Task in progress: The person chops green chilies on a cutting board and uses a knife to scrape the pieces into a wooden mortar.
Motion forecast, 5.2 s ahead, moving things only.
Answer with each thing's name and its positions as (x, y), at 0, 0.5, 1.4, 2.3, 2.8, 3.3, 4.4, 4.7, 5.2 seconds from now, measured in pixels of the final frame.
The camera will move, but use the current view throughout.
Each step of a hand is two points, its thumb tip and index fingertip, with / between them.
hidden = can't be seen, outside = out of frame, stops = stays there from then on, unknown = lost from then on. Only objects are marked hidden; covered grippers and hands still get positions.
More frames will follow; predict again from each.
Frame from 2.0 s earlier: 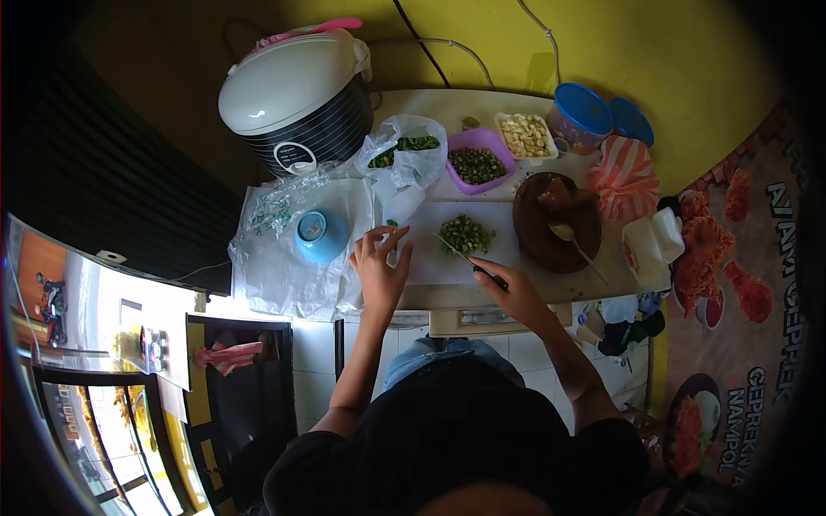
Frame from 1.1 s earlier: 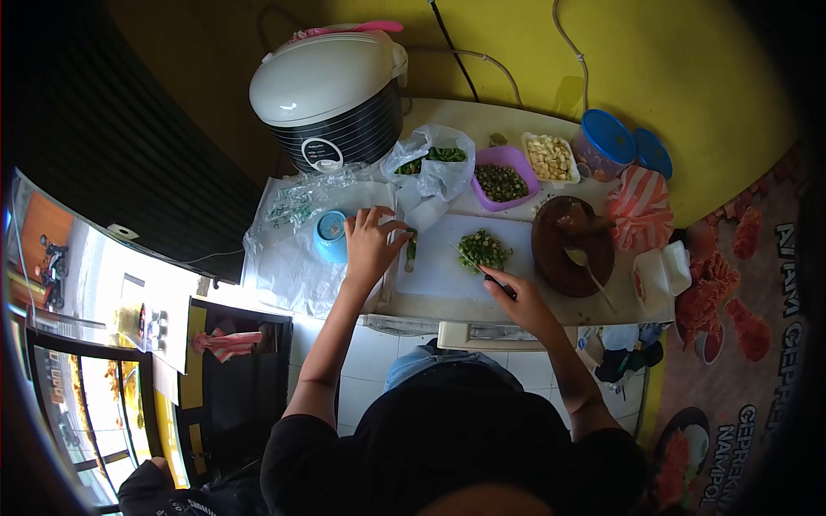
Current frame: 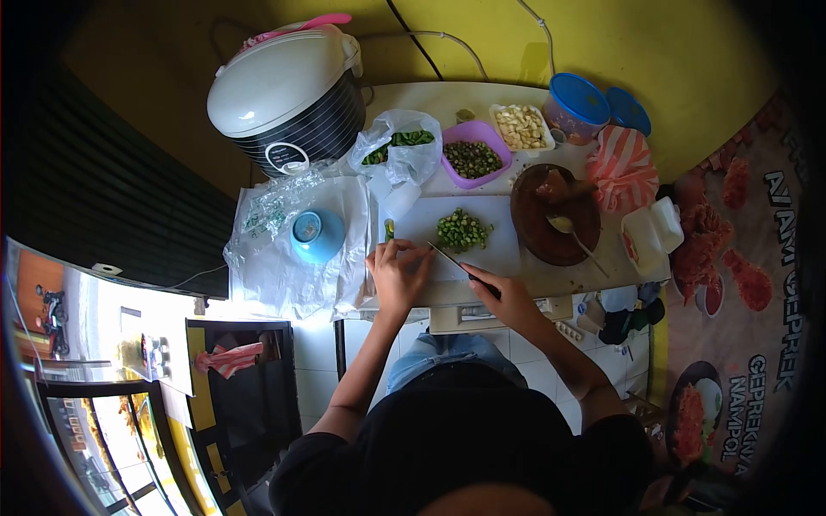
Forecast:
black-handled knife: (465, 270) (464, 267) (465, 271) (466, 273) (465, 272) (465, 271) (470, 273) (467, 271) (483, 273)
right hand: (472, 287)/(464, 265) (471, 283)/(462, 262) (470, 288)/(462, 267) (472, 290)/(465, 269) (470, 288)/(464, 268) (469, 287)/(463, 268) (475, 289)/(469, 271) (473, 287)/(468, 271) (485, 286)/(480, 268)

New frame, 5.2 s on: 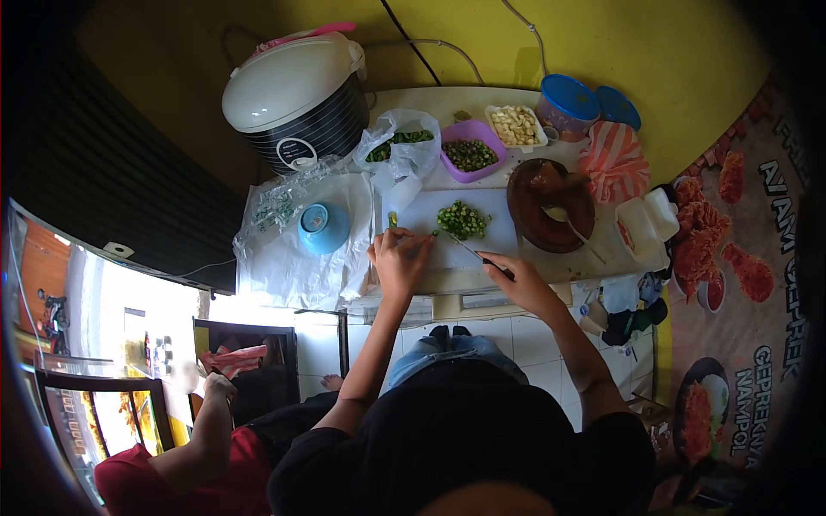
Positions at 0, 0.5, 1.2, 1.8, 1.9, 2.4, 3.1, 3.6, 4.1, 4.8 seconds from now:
black-handled knife: (483, 259) (473, 255) (477, 250) (472, 253) (472, 254) (467, 254) stops
green chili: hidden hidden (394, 230) (393, 236) (393, 236) (415, 246) (413, 241) (439, 238) stops
left hand: (429, 243)/(424, 238) (397, 239)/(392, 224) (393, 241)/(387, 230) (393, 250)/(389, 235) (391, 248)/(390, 236) (391, 244)/(393, 237) (416, 244)/(408, 230) (435, 250)/(438, 238) (432, 243)/(429, 232) (431, 243)/(429, 233)
right hand: (485, 271)/(480, 255) (477, 269)/(472, 253) (479, 261)/(472, 243) (476, 264)/(469, 248) stops

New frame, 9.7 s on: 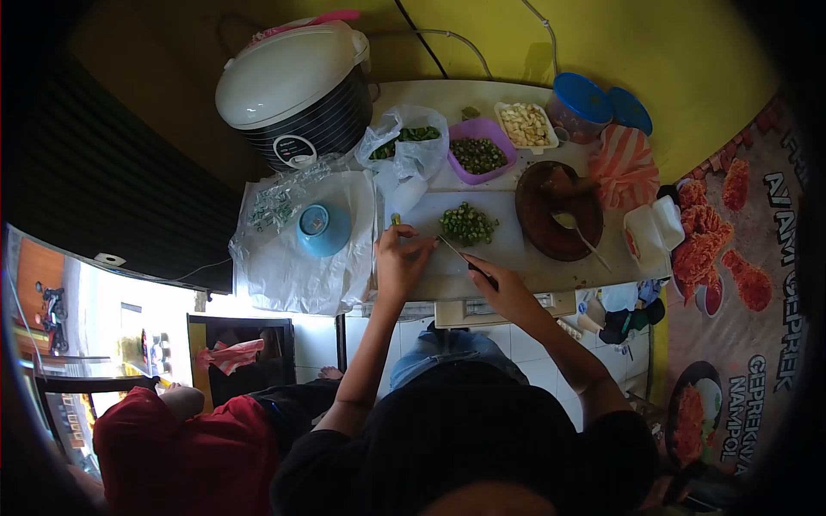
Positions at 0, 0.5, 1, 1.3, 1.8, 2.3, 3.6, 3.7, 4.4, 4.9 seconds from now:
light green chili: (396, 221) (396, 221) (396, 221) (396, 221) (396, 221) (396, 221) (396, 221) (397, 223) (415, 232) (435, 241)
left hand: (431, 247)/(430, 240) (430, 246)/(429, 239) (431, 248)/(431, 241) (432, 248)/(430, 240) (433, 249)/(431, 240) (433, 247)/(428, 240) (389, 235)/(385, 221) (392, 232)/(389, 220) (409, 243)/(411, 233) (430, 251)/(429, 242)

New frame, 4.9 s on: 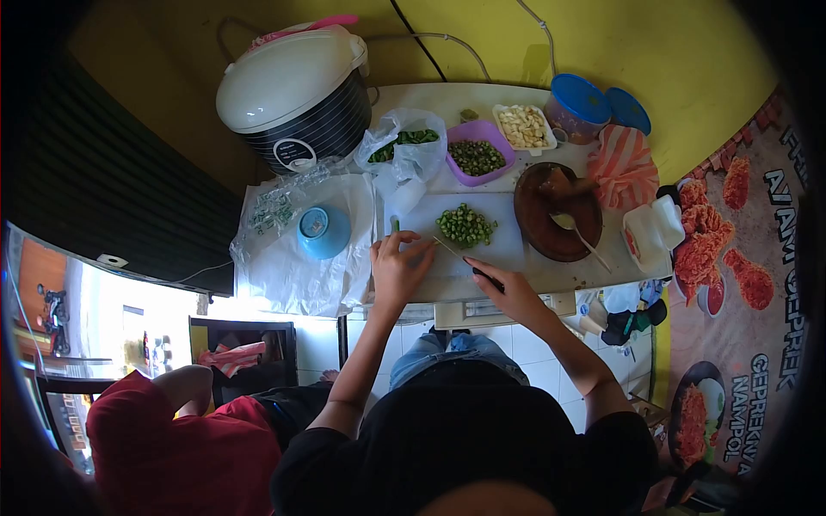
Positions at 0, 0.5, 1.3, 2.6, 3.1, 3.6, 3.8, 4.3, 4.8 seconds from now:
dark green chili: (395, 224) (395, 224) (395, 224) (395, 224) (395, 224) (395, 224) (395, 224) (396, 227) (428, 246)
left hand: (429, 253)/(427, 244) (432, 251)/(430, 243) (431, 251)/(425, 243) (431, 252)/(426, 245) (433, 248)/(428, 240) (388, 239)/(384, 229) (392, 239)/(388, 223) (394, 235)/(392, 224) (423, 252)/(421, 244)

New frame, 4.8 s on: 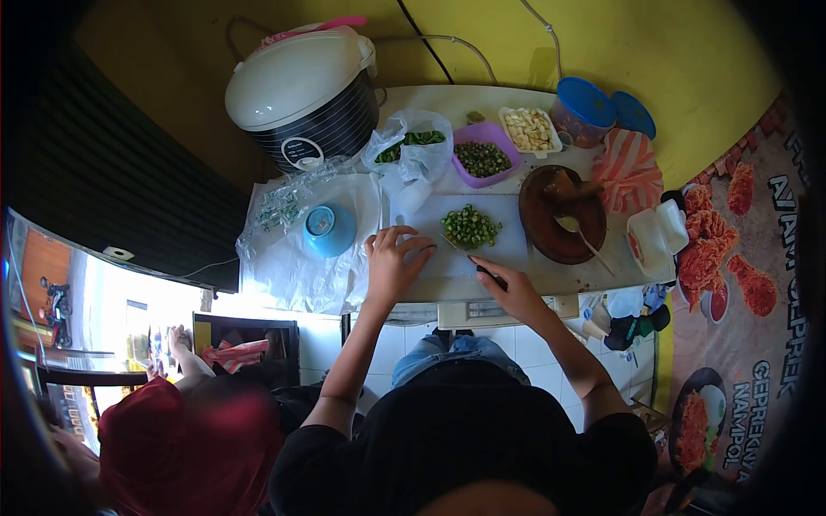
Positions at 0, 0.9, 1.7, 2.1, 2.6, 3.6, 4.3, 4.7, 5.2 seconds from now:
black-handled knife: (475, 263) (473, 268) (474, 267) (470, 269) (460, 263) (485, 256) (471, 241) (463, 241) (466, 249)
small translucent plastic bag: (413, 197) (413, 197) (413, 197) (413, 197) (413, 197) (413, 197) (384, 213) (347, 186) hidden
left hand: (428, 252)/(426, 244) (434, 252)/(431, 246) (435, 252)/(430, 245) (434, 255)/(431, 247) (433, 254)/(428, 248) (417, 222)/(413, 196) (390, 226)/(385, 188) (371, 214)/(362, 186) (376, 215)/(354, 179)
right hand: (477, 277)/(472, 258) (478, 284)/(471, 262) (480, 282)/(472, 262) (475, 285)/(468, 264) (466, 277)/(459, 257) (485, 268)/(478, 247) (468, 253)/(462, 231) (463, 256)/(458, 234) (465, 261)/(462, 239)

